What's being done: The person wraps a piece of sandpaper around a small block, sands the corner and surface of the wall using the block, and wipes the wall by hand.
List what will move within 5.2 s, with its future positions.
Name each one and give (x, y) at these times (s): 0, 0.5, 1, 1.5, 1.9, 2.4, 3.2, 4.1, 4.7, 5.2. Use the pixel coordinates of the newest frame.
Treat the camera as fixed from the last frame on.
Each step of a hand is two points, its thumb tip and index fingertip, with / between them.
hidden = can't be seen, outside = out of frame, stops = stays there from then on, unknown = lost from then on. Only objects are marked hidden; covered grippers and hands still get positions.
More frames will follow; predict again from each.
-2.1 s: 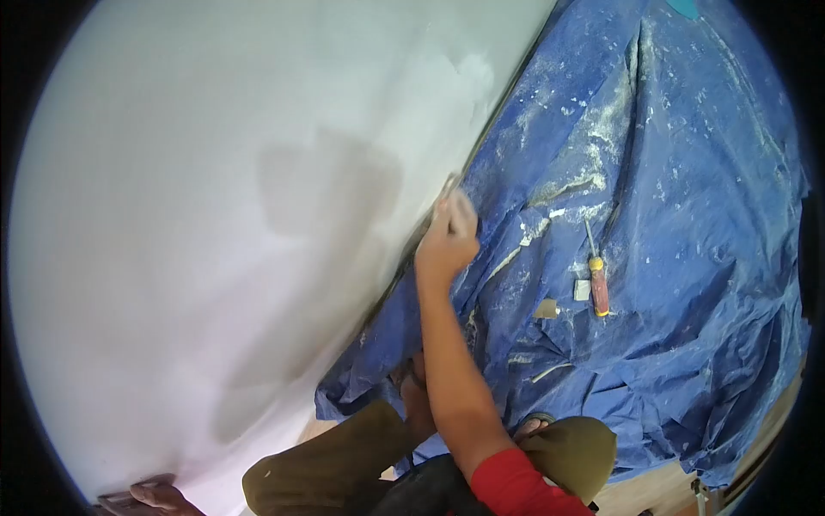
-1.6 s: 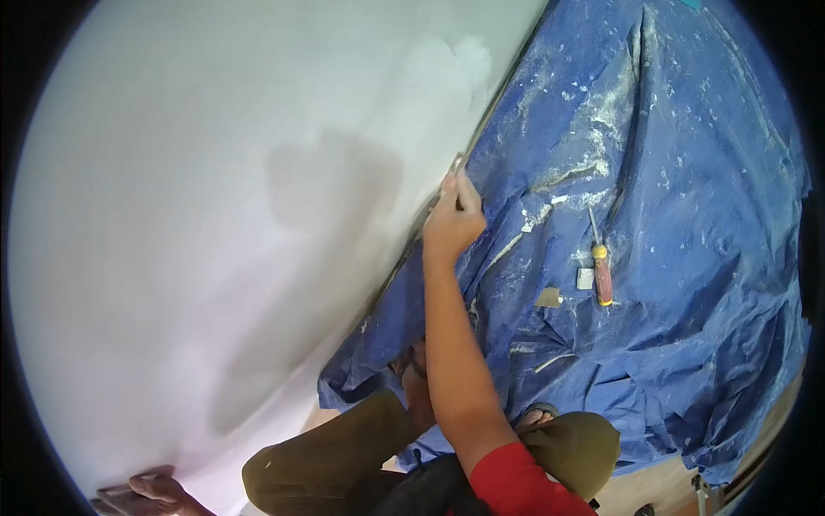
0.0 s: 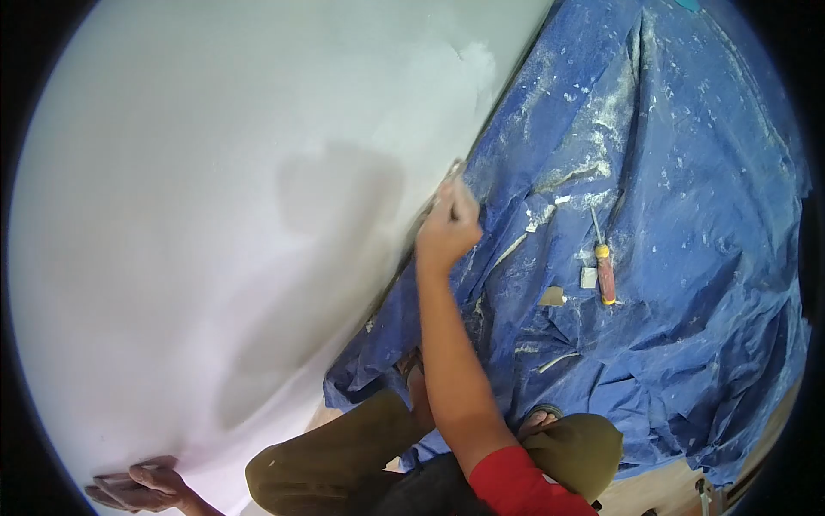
sandpaper-wrapped sanding block: (451, 177) (454, 170) (439, 180) (465, 156) (453, 153) (446, 159) (472, 146) (443, 198) (461, 173) (456, 177)
right hand: (443, 195)/(449, 183) (447, 190)/(451, 178) (443, 188)/(451, 174) (454, 176)/(461, 162) (448, 172)/(456, 156) (452, 167)/(457, 154) (461, 166)/(467, 155) (448, 198)/(456, 184) (453, 188)/(465, 177) (446, 198)/(453, 183)

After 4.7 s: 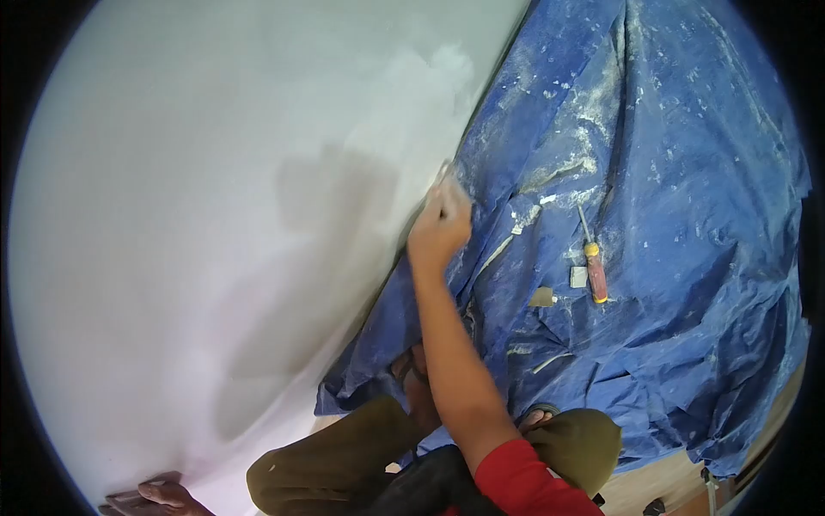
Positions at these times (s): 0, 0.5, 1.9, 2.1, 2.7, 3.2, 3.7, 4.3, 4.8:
sandpaper-wrapped sanding block: (442, 178) (437, 182) (367, 238) (395, 224) (365, 268) (421, 222) (409, 154) (426, 134) (456, 130)
right hand: (434, 194)/(446, 182) (427, 205)/(434, 189) (361, 259)/(374, 233) (386, 243)/(400, 220) (350, 280)/(375, 258) (407, 229)/(425, 210) (382, 178)/(408, 141) (418, 152)/(434, 121) (434, 146)/(453, 109)

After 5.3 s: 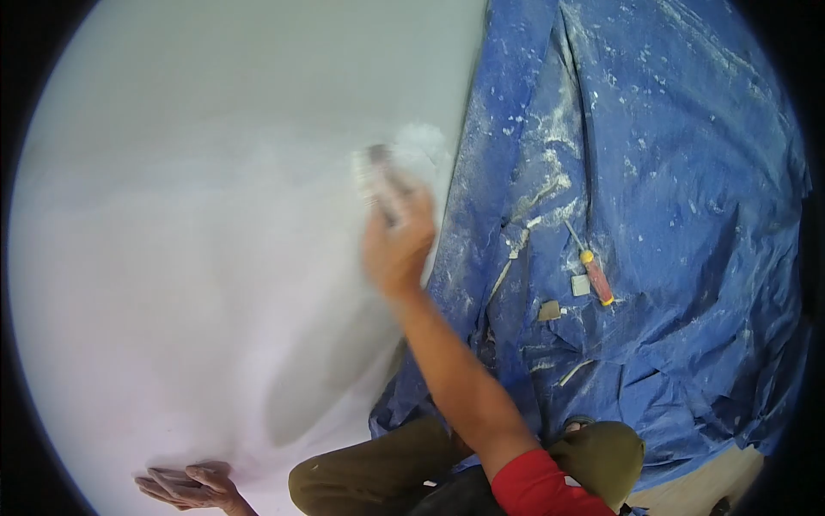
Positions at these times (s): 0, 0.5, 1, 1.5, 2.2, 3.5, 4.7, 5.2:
sandpaper-wrapped sanding block: (379, 175) (338, 226) (415, 225) (416, 234) (435, 201) (413, 231) (439, 215) (405, 218)
right hand: (390, 203)/(396, 171) (373, 238)/(375, 205) (400, 250)/(407, 223) (401, 253)/(413, 227) (424, 222)/(430, 196) (422, 233)/(427, 217) (432, 227)/(438, 209) (416, 229)/(420, 209)

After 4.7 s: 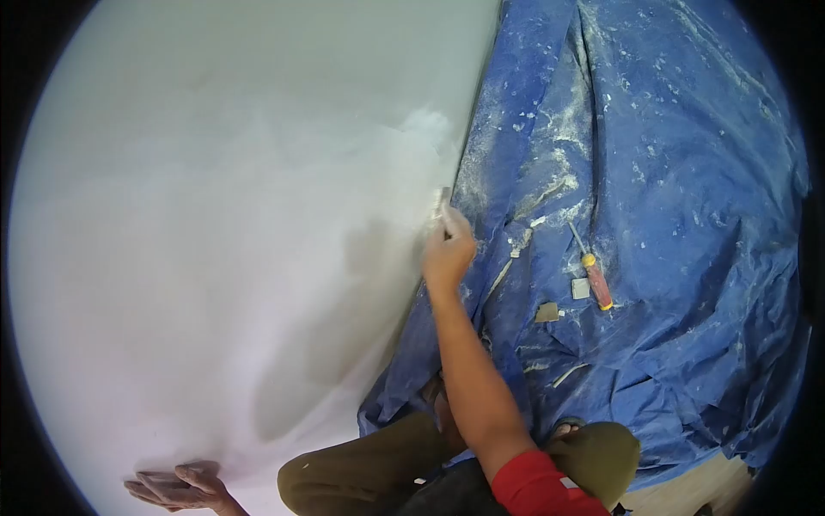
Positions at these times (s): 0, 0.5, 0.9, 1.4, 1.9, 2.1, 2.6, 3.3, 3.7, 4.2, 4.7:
sandpaper-wrapped sanding block: (441, 209) (407, 211) (421, 210) (420, 229) (435, 373) (484, 418) (469, 437) (453, 426) outside hidden (338, 409)
left hand: (175, 471)/(139, 473) (174, 469)/(139, 471) (173, 468)/(136, 472) (175, 465)/(140, 464) (181, 479)/(147, 469) (174, 481)/(145, 472) (174, 484)/(140, 485) (178, 488)/(148, 485) unknown
right hand: (433, 221)/(441, 202) (417, 223)/(423, 202) (422, 222)/(428, 200) (427, 235)/(430, 221) (463, 290)/(486, 249) (496, 341)/(511, 303) (475, 359)/(500, 316) (470, 348)/(496, 312) (286, 416)/(290, 374) (138, 426)/(96, 417) (398, 302)/(396, 258)

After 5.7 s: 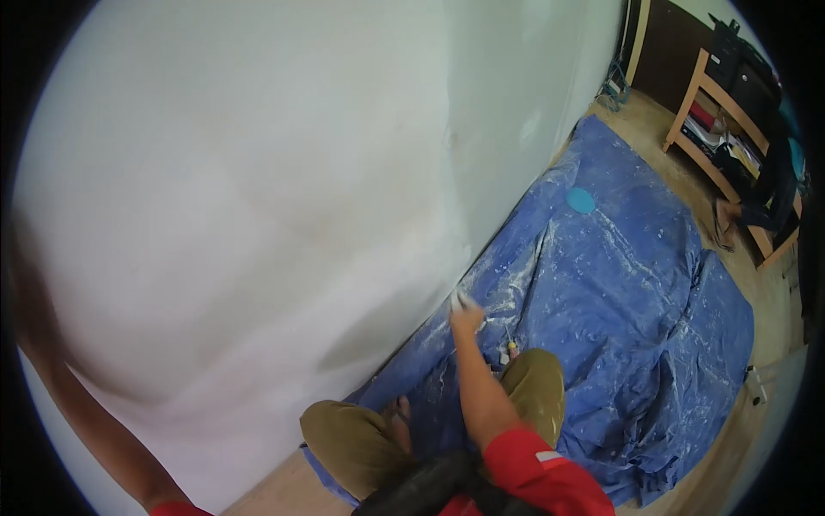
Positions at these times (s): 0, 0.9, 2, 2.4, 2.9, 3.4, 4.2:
sandpaper-wrapped sanding block: (458, 301) (496, 345) (493, 378) (512, 366) (596, 302) hidden hidden
right hand: (455, 286)/(454, 281) (495, 340)/(501, 334) (465, 373)/(465, 365) (530, 280)/(525, 248) outside (710, 411)/(699, 413) (742, 220)/(742, 234)

